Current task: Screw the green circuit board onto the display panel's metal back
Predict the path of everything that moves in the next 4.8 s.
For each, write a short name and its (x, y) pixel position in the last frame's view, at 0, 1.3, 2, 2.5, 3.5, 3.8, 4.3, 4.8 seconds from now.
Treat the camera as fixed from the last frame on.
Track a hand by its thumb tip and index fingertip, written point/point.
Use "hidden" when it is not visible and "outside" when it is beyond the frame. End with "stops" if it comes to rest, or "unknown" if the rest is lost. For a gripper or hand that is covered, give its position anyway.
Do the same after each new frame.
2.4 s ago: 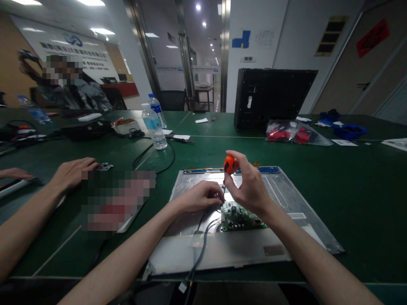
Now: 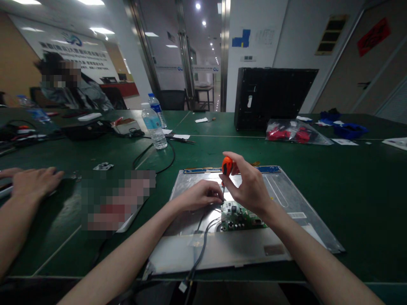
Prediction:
orange and black screwdriver: (227, 169) (229, 169) (227, 169) (226, 169) (226, 169) (230, 166) (235, 163) (237, 161)
left hand: (222, 204)/(222, 205) (221, 203)/(223, 204) (220, 203)/(222, 206) (219, 203)/(223, 203) (219, 203)/(223, 204) (219, 203)/(223, 204) (214, 189)/(216, 187) (212, 189)/(213, 192)
right hand: (225, 176)/(222, 155) (225, 175)/(225, 157) (221, 176)/(225, 155) (225, 177)/(225, 156) (224, 178)/(225, 154) (226, 175)/(230, 152) (230, 171)/(236, 147) (232, 168)/(238, 146)

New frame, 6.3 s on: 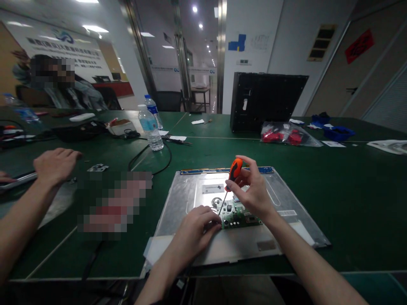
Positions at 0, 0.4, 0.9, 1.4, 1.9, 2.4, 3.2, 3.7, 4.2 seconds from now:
orange and black screwdriver: (234, 173) (234, 174) (233, 177) (232, 177) (232, 178) (232, 179) (224, 189) stops
right hand: (226, 182)/(234, 160) (226, 184)/(235, 161) (225, 187)/(233, 162) (224, 188)/(232, 163) (224, 189)/(231, 164) (224, 192)/(231, 165) (220, 201)/(223, 175) (217, 201)/(226, 177) (219, 203)/(222, 175)

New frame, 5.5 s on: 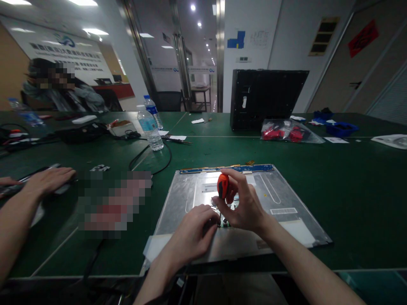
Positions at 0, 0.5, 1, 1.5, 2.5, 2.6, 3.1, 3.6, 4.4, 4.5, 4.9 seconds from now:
right hand: (216, 201)/(220, 172) (219, 202)/(220, 174) (216, 202)/(219, 176) (216, 198)/(221, 177) (225, 194)/(221, 174) (225, 193)/(222, 174) (223, 195)/(222, 176) (218, 195)/(223, 179) (221, 197)/(218, 175) (224, 195)/(218, 173) (218, 198)/(218, 177)

